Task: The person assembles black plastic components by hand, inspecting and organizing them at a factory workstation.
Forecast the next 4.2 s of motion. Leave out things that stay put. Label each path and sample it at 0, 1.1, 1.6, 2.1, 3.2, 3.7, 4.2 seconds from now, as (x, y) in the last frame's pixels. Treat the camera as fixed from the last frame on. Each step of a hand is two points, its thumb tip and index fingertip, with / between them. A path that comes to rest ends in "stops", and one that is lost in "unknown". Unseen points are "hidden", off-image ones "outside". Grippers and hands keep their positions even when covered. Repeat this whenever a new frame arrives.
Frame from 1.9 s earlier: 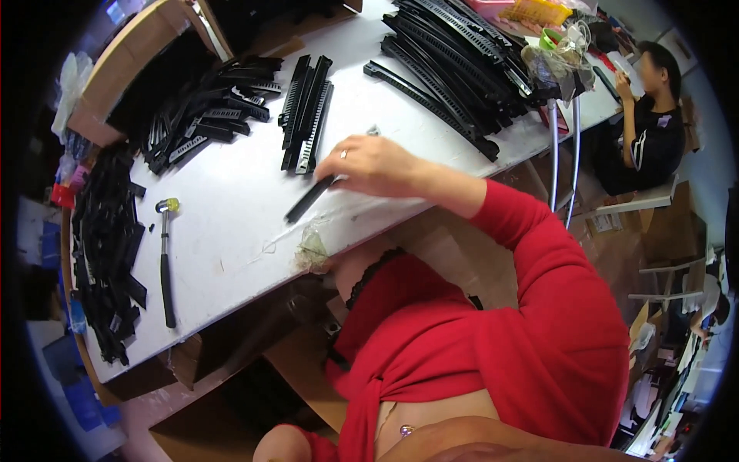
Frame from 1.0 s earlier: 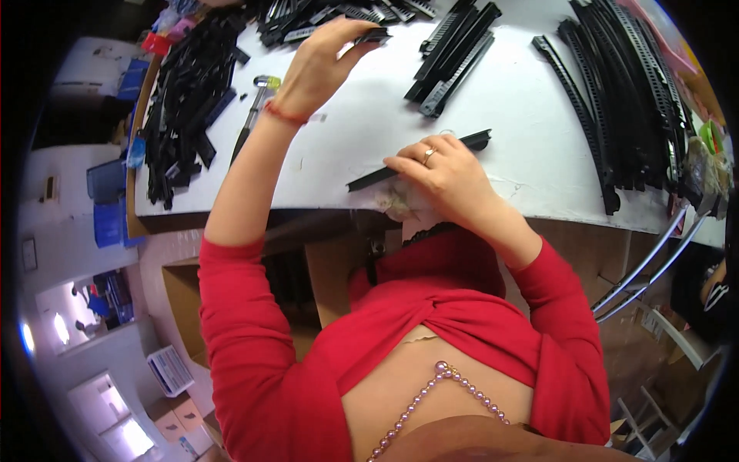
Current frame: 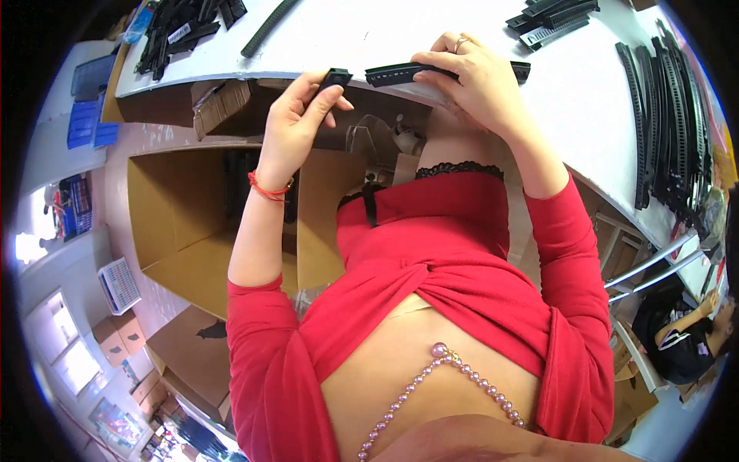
short black slotted plastic piece: (327, 88) (336, 106) (336, 112) (336, 110) (313, 123) (309, 122) (327, 107)
left hand: (335, 90)/(341, 79) (357, 116)/(342, 101) (352, 124)/(342, 106) (360, 119)/(342, 107) (308, 89)/(345, 104) (302, 91)/(340, 99) (335, 107)/(341, 113)
right hand: (422, 74)/(419, 58) (422, 90)/(415, 73) (423, 92)/(418, 76) (423, 91)/(416, 76) (417, 83)/(409, 64) stops

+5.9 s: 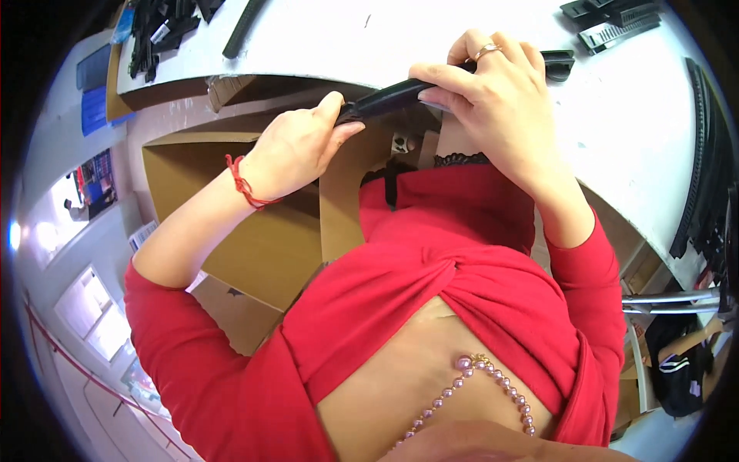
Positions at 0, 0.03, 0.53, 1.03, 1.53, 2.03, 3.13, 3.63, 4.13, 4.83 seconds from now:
long black slotted plastic rail: (462, 79) (462, 78) (460, 74) (460, 65) (455, 69) (455, 70) (454, 65) (472, 76) (443, 66) (446, 76)
short black slotted plastic piece: (330, 120) (329, 122) (338, 112) (289, 175) (291, 213) (300, 160) (228, 73) (311, 127) (322, 134) (334, 120)
left hand: (354, 129)/(331, 114) (358, 128)/(332, 116) (357, 121)/(341, 104) (265, 136)/(287, 194) (263, 223)/(310, 215) (274, 133)/(301, 135) (231, 63)/(256, 38) (307, 104)/(316, 112) (342, 136)/(330, 124) (357, 126)/(326, 114)
right hand: (429, 94)/(416, 72) (430, 94)/(415, 72) (431, 92)/(418, 67) (425, 83)/(424, 57) (422, 87)/(419, 60) (424, 86)/(418, 62) (425, 78)/(417, 55) (439, 92)/(433, 72) (413, 85)/(410, 58) (417, 92)/(431, 59)

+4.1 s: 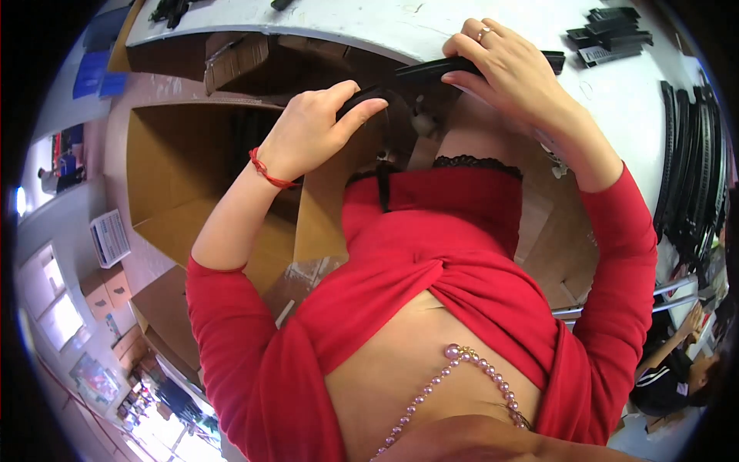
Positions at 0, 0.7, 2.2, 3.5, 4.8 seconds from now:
long black slotted plastic rail: (480, 64) (480, 72) (714, 166) hidden hidden
short black slotted plastic piece: (350, 104) (368, 91) hidden hidden hidden
long black slotted plastic rail: hidden hidden hidden (541, 73) (561, 60)
left hand: (371, 108)/(358, 97) (388, 102)/(360, 84) (275, 95)/(261, 73) outside outside
right hand: (451, 73)/(454, 51) (452, 81)/(470, 57) unknown

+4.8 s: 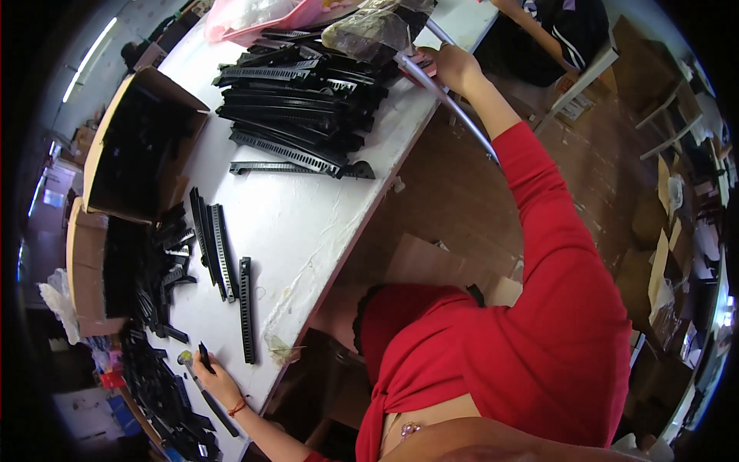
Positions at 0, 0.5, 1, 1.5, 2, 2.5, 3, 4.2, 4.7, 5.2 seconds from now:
right hand: (436, 71)/(420, 49) (440, 63)/(424, 47) (449, 61)/(434, 45) (413, 61)/(397, 50) (418, 75)/(396, 54) (423, 69)/(406, 50) (416, 70)/(406, 53) (435, 67)/(422, 52) (432, 65)/(419, 51) (430, 65)/(416, 51)

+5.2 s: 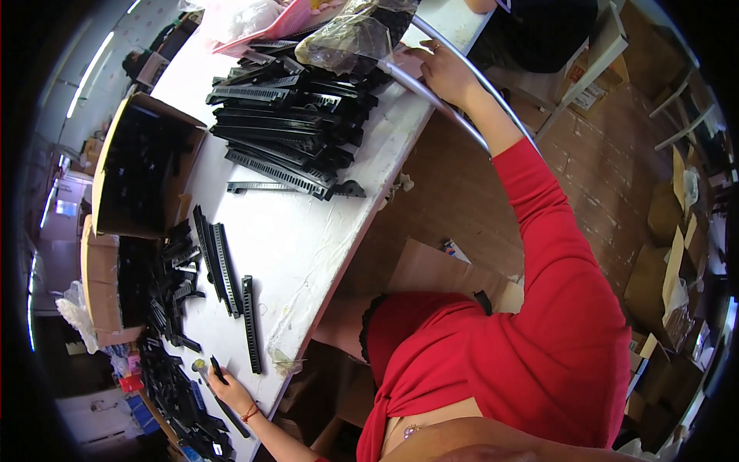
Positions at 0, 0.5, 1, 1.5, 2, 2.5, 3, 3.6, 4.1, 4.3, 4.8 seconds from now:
short black slotted plastic piece: (217, 370) (218, 370) (218, 369) (219, 372) (220, 379) (217, 385) (218, 381) stops
right hand: (423, 64)/(408, 51) (426, 65)/(413, 50) (429, 63)/(418, 43) (424, 63)/(417, 48) (415, 60)/(409, 52) (413, 63)/(402, 56) (438, 66)/(422, 54) (416, 60)/(405, 52) (407, 66)/(405, 56) (411, 59)/(406, 49) (418, 58)/(418, 44)

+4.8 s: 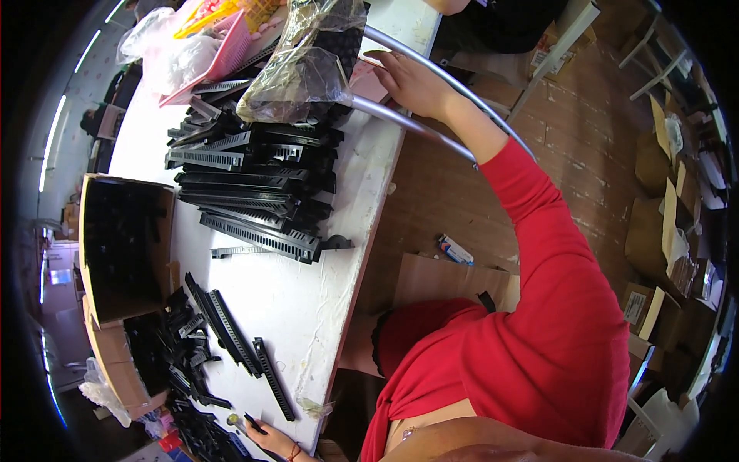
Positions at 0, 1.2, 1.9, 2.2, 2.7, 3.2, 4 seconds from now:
right hand: (376, 72)/(372, 54) (422, 72)/(405, 64) (416, 82)/(401, 68) (378, 72)/(367, 62) (341, 69)/(344, 65) (370, 70)/(356, 59) (361, 88)/(357, 77)

